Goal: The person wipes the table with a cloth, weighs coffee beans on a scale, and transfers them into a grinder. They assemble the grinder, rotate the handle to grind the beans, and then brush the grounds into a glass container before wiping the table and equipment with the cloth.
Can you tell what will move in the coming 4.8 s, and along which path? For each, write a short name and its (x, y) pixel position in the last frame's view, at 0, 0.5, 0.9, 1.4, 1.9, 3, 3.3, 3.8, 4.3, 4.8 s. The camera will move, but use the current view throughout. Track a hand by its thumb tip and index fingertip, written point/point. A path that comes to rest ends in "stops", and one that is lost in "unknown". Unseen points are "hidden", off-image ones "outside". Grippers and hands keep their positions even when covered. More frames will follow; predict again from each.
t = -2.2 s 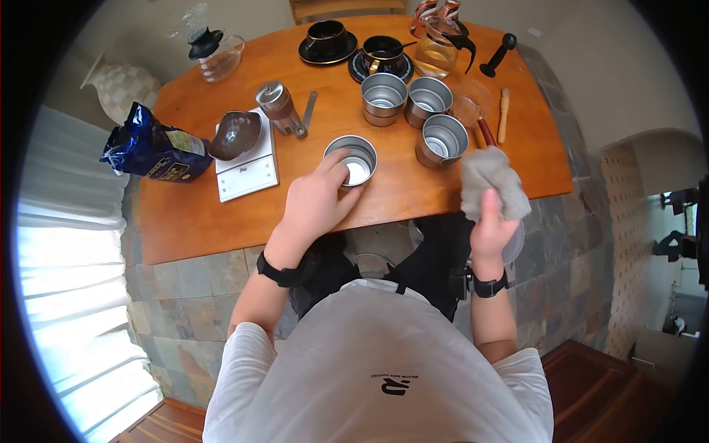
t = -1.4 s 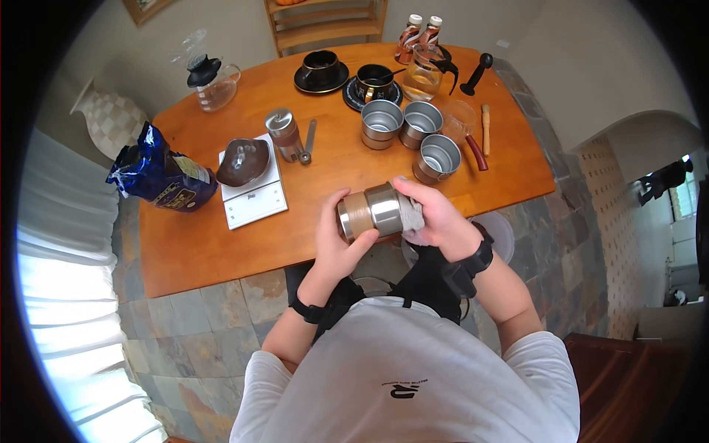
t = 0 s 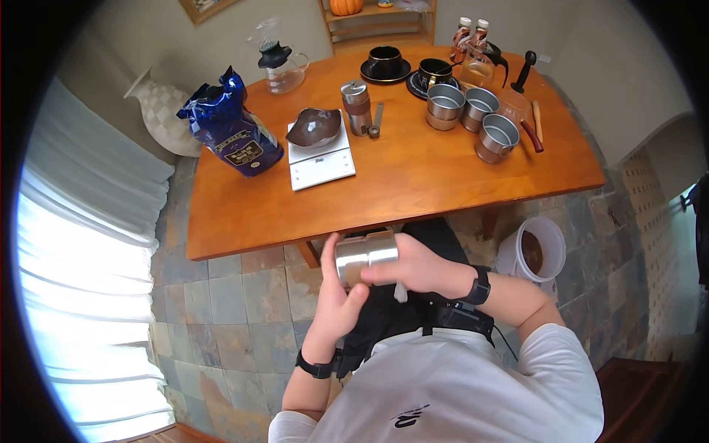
steel cup with tan band: (367, 258) (444, 258) (498, 177) (469, 163) (460, 173) (469, 178) (454, 191) (431, 157) (465, 129) (456, 130)
grey cleaning cloth: (400, 290) (477, 238) (529, 196) hidden hidden (475, 181) (467, 195) (501, 179) (527, 165) (526, 167)
left hand: (365, 281)/(347, 243) (426, 233)/(437, 235) (506, 194)/(474, 145) (465, 129)/(463, 152) (448, 137)/(454, 151) (471, 197)/(468, 152) (465, 221)/(449, 177) (451, 177)/(423, 145) (459, 122)/(449, 88) (450, 111)/(444, 109)
right hand: (367, 279)/(355, 272) (443, 306)/(442, 281) (509, 172)/(488, 166) (478, 191)/(474, 181) (463, 201)/(456, 189) (463, 145)/(458, 168) (470, 215)/(481, 203) (503, 184)/(500, 172) (530, 161)/(523, 157) (527, 163)/(520, 158)

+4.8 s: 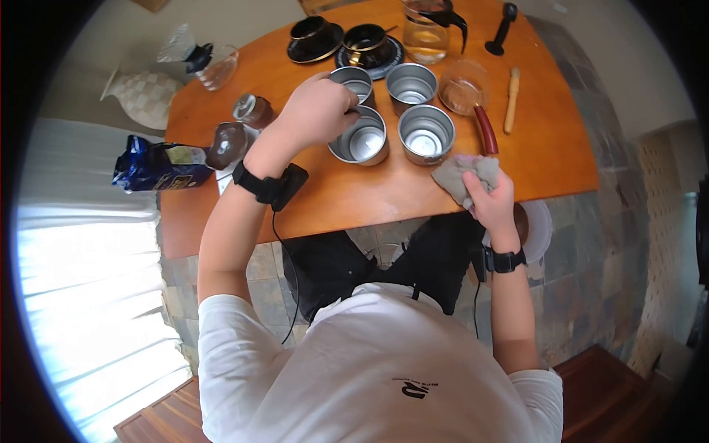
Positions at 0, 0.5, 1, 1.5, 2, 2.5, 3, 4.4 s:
steel cup with tan band: (360, 137) (202, 64) (224, 86) (223, 91) (217, 87) stops
steel cup with tan band: (352, 85) (174, 85) (190, 97) (202, 106) (196, 102) stops
steel cup with tan band: (411, 86) (411, 86) (411, 86) (411, 86) (411, 86) (402, 83) (164, 71) (203, 120)
steel cup with tan band: (427, 134) (427, 134) (427, 134) (427, 134) (427, 134) (415, 132) (192, 47) (223, 102)
left hand: (350, 114)/(345, 111) (180, 66)/(175, 67) (204, 89)/(201, 87) (197, 83)/(191, 93) (385, 85)/(388, 55) (401, 106)/(394, 102) (169, 47)/(160, 53) (198, 108)/(199, 116)

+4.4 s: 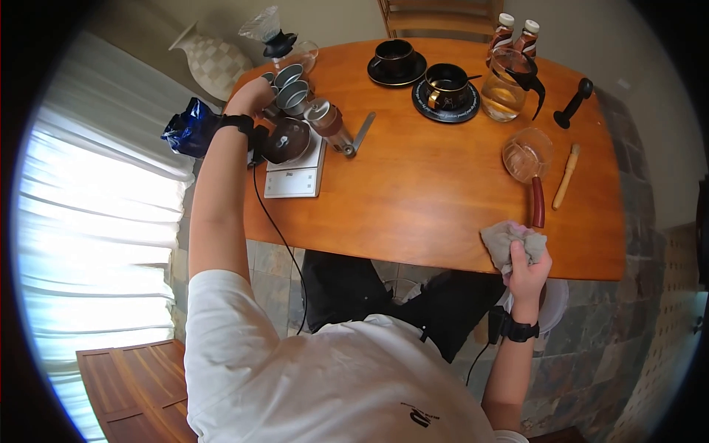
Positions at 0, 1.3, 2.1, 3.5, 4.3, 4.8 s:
grey cleaning cloth: (511, 244) (403, 243) (379, 186) (590, 206) (587, 220) (587, 220)
wooden-handled brush: (566, 176) (566, 176) (566, 176) (566, 176) (584, 193) (602, 276)
left hand: (268, 94)/(266, 102) (393, 225)/(398, 213) (327, 232)/(330, 234) (334, 238)/(332, 240) (533, 182)/(521, 186) (528, 190)/(522, 197)
right hand: (515, 241)/(513, 229) (445, 233)/(431, 214) (384, 217)/(389, 185) (583, 213)/(591, 210) (585, 226)/(583, 218) (616, 303)/(620, 288)

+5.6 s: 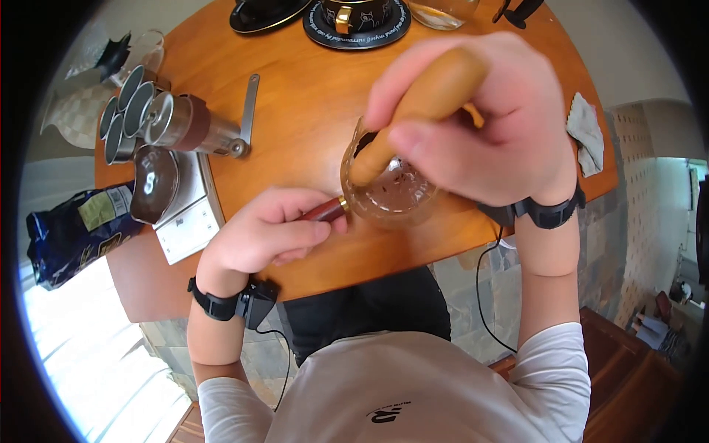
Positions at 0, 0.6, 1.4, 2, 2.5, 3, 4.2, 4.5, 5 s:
wooden-handled brush: (415, 114) (433, 135) (413, 111) (413, 150) (404, 180) (392, 210) (428, 117) (415, 101) (433, 88)
ribbed glass pot with red wooden handle: (390, 175) (382, 162) (395, 133) (371, 175) (368, 180) (362, 182) (361, 173) (360, 171) (358, 167)
left hand: (327, 228)/(342, 229) (327, 222)/(340, 217) (277, 142)/(283, 115) (242, 138)/(275, 142) (243, 147)/(259, 156) (240, 147)/(257, 155) (241, 134)/(255, 159) (241, 135)/(253, 158) (232, 137)/(245, 146)
right hand: (410, 132)/(404, 114) (435, 124)/(435, 124) (402, 106)/(399, 102) (387, 144)/(389, 134) (398, 188)/(409, 167) (414, 219)/(412, 195) (499, 42)/(462, 41) (513, 31)/(469, 35) (526, 21)/(479, 17)

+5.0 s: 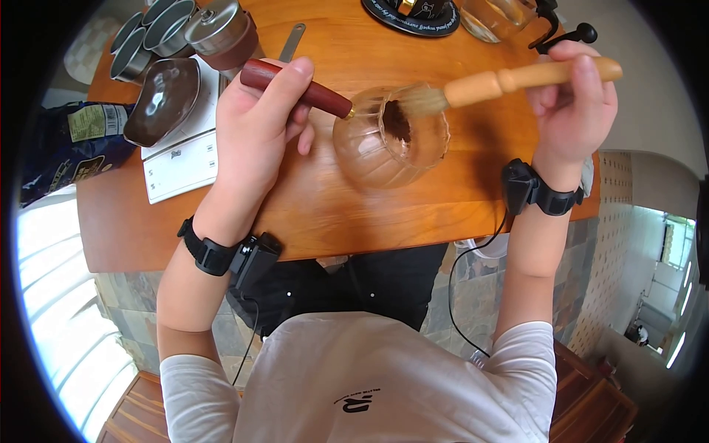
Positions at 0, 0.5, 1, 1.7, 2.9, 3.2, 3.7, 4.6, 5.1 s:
wooden-handled brush: (505, 82) (478, 129) (493, 137) (497, 135) (481, 127) (475, 116) (505, 121) (498, 75) (489, 72)
ribbed glass pot with red wooden handle: (390, 136) (391, 134) (397, 135) (401, 139) (400, 137) (401, 137) (407, 143) (397, 136) (395, 134)
left hand: (291, 61)/(297, 77) (301, 59)/(303, 81) (299, 65)/(309, 79) (307, 70)/(308, 87) (298, 65)/(303, 82) (297, 65)/(305, 83) (299, 72)/(310, 84) (299, 63)/(298, 86) (296, 62)/(297, 85)
right hand: (582, 61)/(549, 44) (477, 130)/(494, 115) (493, 146)/(506, 125) (510, 137)/(509, 115) (483, 121)/(484, 112) (478, 116)/(476, 103) (520, 102)/(510, 96) (552, 52)/(534, 46) (547, 53)/(528, 41)

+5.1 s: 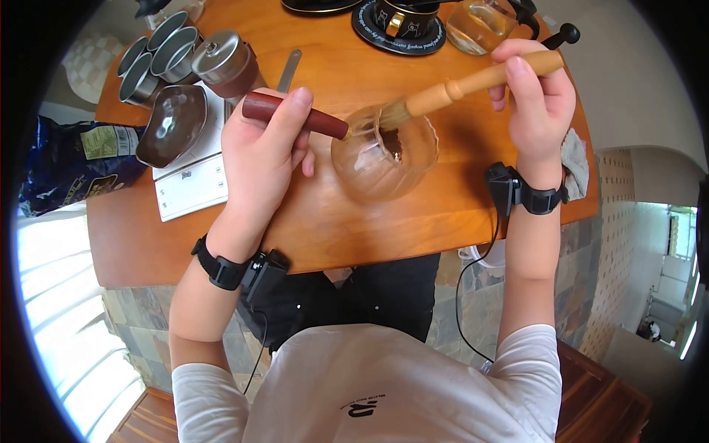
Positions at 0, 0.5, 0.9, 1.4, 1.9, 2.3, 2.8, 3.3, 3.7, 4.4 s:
wooden-handled brush: (468, 86) (480, 90) (482, 87) (472, 135) (471, 130) (472, 145) (470, 151) (479, 154) (500, 119) (538, 186)
ribbed glass pot with red wooden handle: (384, 152) (381, 150) (385, 148) (385, 155) (375, 154) (383, 154) (382, 153) (389, 155) (391, 153) (418, 191)
left hand: (293, 92)/(295, 111) (300, 87)/(297, 113) (299, 83)/(297, 111) (287, 96)/(292, 111) (279, 94)/(285, 113) (287, 95)/(290, 112) (288, 95)/(292, 113) (295, 102)/(295, 124) (295, 99)/(298, 118) (333, 169)/(321, 165)
right hand: (520, 61)/(502, 52) (541, 64)/(523, 51) (536, 62)/(521, 58) (486, 119)/(478, 104) (457, 140)/(468, 131) (460, 135)/(469, 127) (468, 136)/(464, 128) (471, 147)/(476, 138) (535, 88)/(525, 82) (564, 175)/(557, 163)

